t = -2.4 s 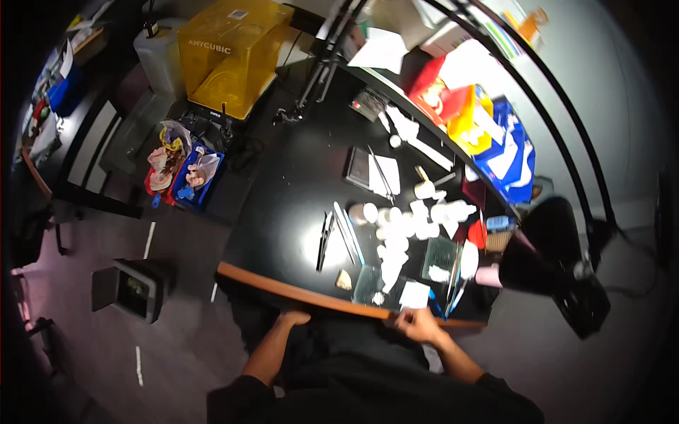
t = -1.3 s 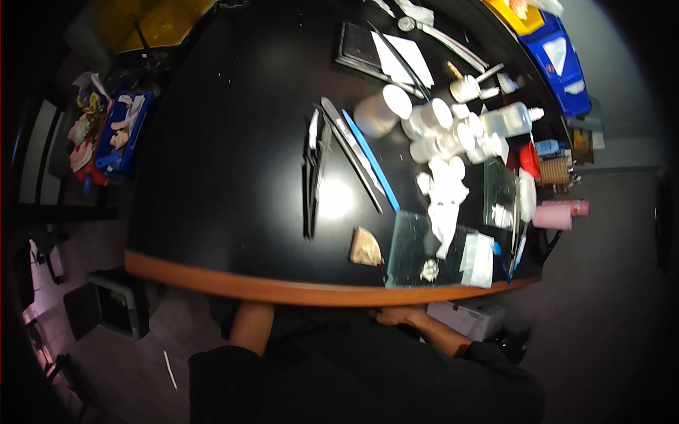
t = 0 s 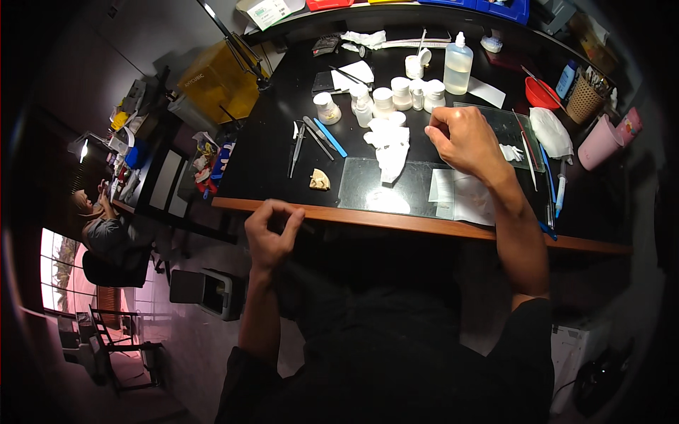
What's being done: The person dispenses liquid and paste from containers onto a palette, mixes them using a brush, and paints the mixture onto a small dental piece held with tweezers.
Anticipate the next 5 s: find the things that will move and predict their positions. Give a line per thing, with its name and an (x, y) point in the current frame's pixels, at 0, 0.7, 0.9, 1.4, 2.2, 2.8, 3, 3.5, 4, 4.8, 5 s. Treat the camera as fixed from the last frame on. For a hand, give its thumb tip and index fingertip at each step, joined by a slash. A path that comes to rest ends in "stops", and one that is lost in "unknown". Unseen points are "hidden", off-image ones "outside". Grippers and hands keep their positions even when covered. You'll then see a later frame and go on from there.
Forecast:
large translucent squeeze bottle: (457, 67) (457, 67) (457, 67) (457, 67) (474, 124) (385, 278) (385, 274) (396, 273) (399, 268) (465, 185) (463, 184)
small white nozzle cap: (460, 38) (460, 38) (460, 38) (460, 38) (480, 73) (394, 216) (363, 260) (368, 256) (375, 252) (284, 186) (285, 187)
left hand: (300, 208)/(293, 213) (341, 146)/(347, 138) (285, 97)/(287, 93) (322, 80)/(324, 77) (325, 112)/(326, 96) (360, 288)/(364, 264) (379, 277)/(367, 227) (365, 271)/(386, 256) (374, 265)/(377, 241) (276, 165)/(273, 193) (278, 167)/(275, 194)
right hand: (430, 126)/(437, 129) (445, 130)/(442, 126) (476, 109)/(474, 105) (481, 109)/(486, 107) (464, 136)/(465, 97) (384, 309)/(361, 264) (384, 301)/(369, 255) (391, 302)/(380, 257) (389, 298)/(385, 251) (475, 207)/(467, 158) (482, 204)/(468, 165)

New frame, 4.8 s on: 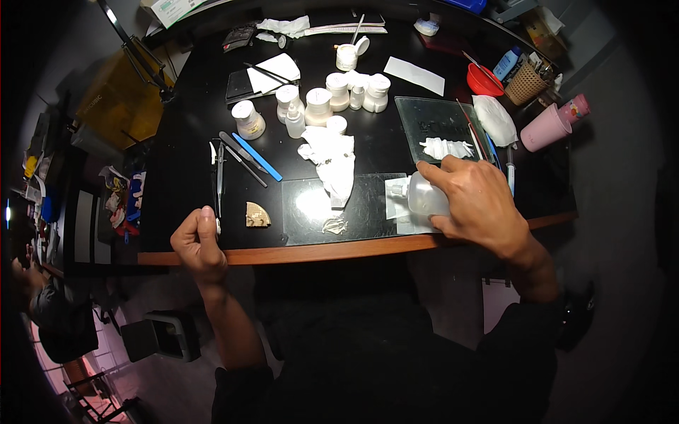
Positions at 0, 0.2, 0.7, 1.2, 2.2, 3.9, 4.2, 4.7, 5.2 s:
large translucent squeeze bottle: (426, 195) (422, 192) (422, 190) (441, 144) (391, 115) stops
small white nozzle cap: (217, 226) (217, 224) (223, 225) (241, 185) (291, 160) stops
small white paste jar: (336, 127) (336, 127) (336, 127) (336, 127) (336, 127) (347, 185) (347, 185) (354, 199) (352, 201)
round white jar lid: (336, 123) (336, 123) (336, 123) (336, 123) (336, 123) (353, 178) (354, 180) (403, 158) (396, 158)
left hand: (203, 206)/(208, 240) (206, 204)/(209, 238) (214, 206)/(215, 239) (248, 188)/(244, 178) (287, 163)/(286, 156) (347, 194)/(345, 145) (353, 195)/(339, 133) (361, 215)/(349, 168) (365, 212)/(348, 181)
right hand: (437, 214)/(424, 164) (441, 208)/(424, 170) (446, 204)/(427, 169) (422, 163)/(431, 112) (421, 114)/(435, 89) (348, 190)/(357, 171) (364, 191)/(351, 168) (403, 163)/(409, 156) (381, 198)/(373, 186)

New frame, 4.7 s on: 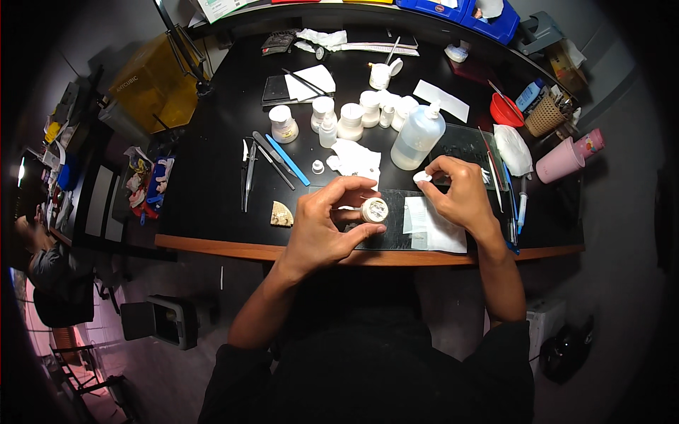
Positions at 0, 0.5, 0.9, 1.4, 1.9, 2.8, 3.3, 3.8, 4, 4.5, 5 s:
small white paste jar: (375, 210) (372, 212) (372, 211) (372, 219) (360, 229) (282, 173) (289, 186) (338, 205) (350, 215) (359, 225) (370, 227)
round white jar lid: (422, 178) (417, 176) (417, 176) (417, 176) (417, 176) (417, 176) (417, 178) (378, 206) (354, 214) (365, 222) (381, 225)
left hand: (379, 226)/(374, 181) (384, 223)/(371, 192) (380, 222)/(370, 192) (375, 232)/(368, 200) (363, 248)/(360, 213) (288, 184)/(269, 173) (294, 198)/(280, 152) (346, 217)/(326, 166) (357, 224)/(344, 171) (362, 241)/(357, 197) (373, 241)/(371, 202)
right hand: (422, 182)/(428, 176) (400, 212)/(394, 200) (393, 225)/(386, 212) (424, 155)/(451, 120) (401, 142)/(422, 113) (471, 170)/(470, 161) (413, 185)/(423, 174) (386, 215)/(378, 190) (365, 226)/(365, 208) (363, 233)/(373, 216) (368, 239)/(380, 217)

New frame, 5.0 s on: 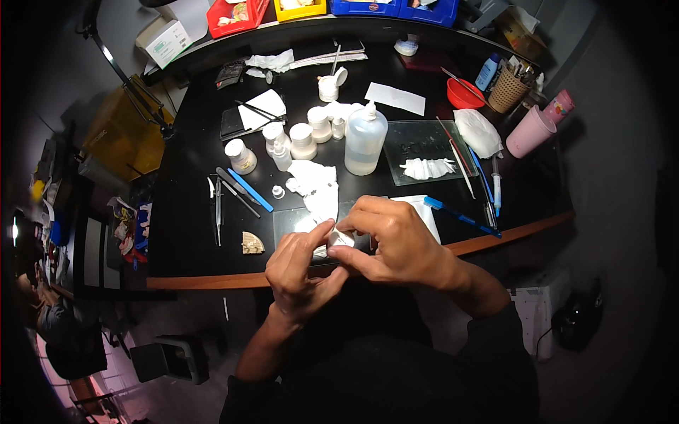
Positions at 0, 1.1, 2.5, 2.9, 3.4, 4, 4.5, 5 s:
small white paste jar: (333, 242) (265, 175) stops
round white jar lid: (341, 238) (265, 170) stops
thin red-handled paintbrush: (452, 143) (456, 141) (409, 194) (447, 207) (419, 214) (418, 218) (418, 225) (418, 224)
left hand: (341, 254)/(327, 218) (267, 180)/(261, 165) (245, 169)/(242, 156) (241, 171)/(239, 163) (240, 169)/(239, 162) (241, 171)/(241, 164) stops
right hand: (331, 254)/(340, 230) (463, 154)/(463, 152) (426, 208)/(420, 200) (466, 206)/(453, 203) (437, 208)/(427, 208) (431, 214)/(422, 212) (435, 229)/(427, 221) (437, 227)/(430, 220)

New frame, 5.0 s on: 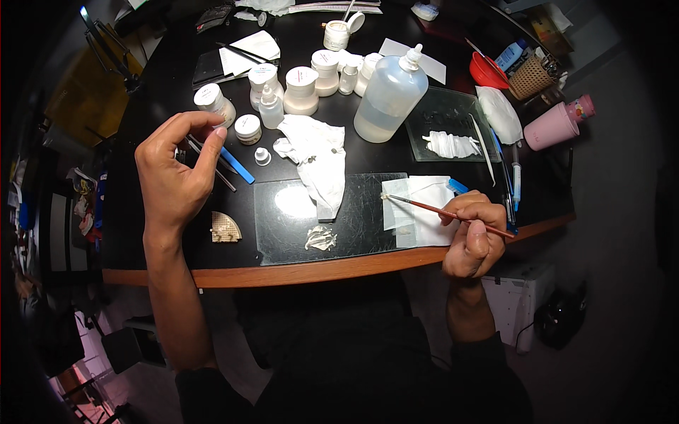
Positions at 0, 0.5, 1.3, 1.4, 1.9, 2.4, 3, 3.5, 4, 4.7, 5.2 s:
thin red-handled paintbrush: (447, 214) (473, 214) (471, 225) (473, 228) (480, 222) (478, 219) (484, 222) (480, 211) (480, 206) (480, 202) (488, 195)
right hand: (473, 222)/(462, 211) (498, 217)/(483, 213) (495, 238)/(483, 224) (498, 237)/(486, 224) (512, 219)/(493, 218) (510, 222)/(493, 216) (516, 229)/(500, 220) (513, 212)/(493, 208) (510, 201)/(491, 203) (512, 200)/(495, 197) (526, 205)/(504, 183)

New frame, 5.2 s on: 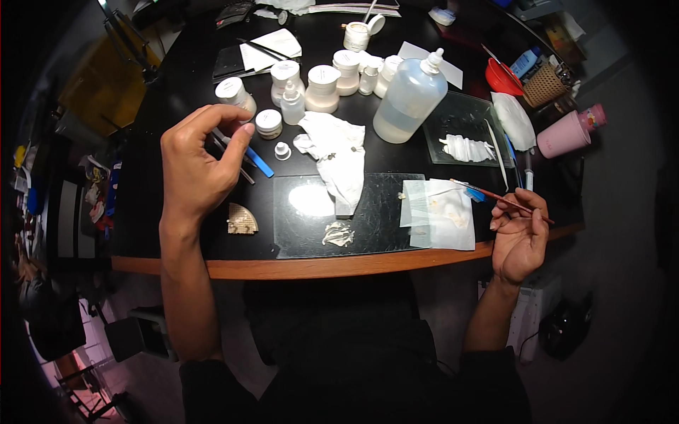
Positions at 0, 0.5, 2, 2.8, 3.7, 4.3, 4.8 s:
small white paste jar: (268, 127) (268, 127) (268, 127) hidden (247, 124) (303, 229) (302, 224)
round white jar lid: (268, 120) (268, 120) (268, 120) (268, 120) (240, 117) (304, 222) (310, 221)
thin red-handled paintbrush: (501, 199) (480, 206) (464, 218) (472, 222) (475, 224) (338, 201) (338, 205)
left hand: (246, 124)/(246, 113) (272, 136)/(274, 126) (263, 91)/(268, 80) (323, 151)/(334, 137) (250, 135)/(241, 112) (309, 234)/(285, 189) (312, 238)/(276, 189)
right hand: (538, 211)/(517, 189) (492, 217)/(499, 211) (468, 226)/(468, 219) (477, 236)/(474, 221) (483, 242)/(473, 226) (310, 243)/(326, 221) (311, 235)/(314, 208)

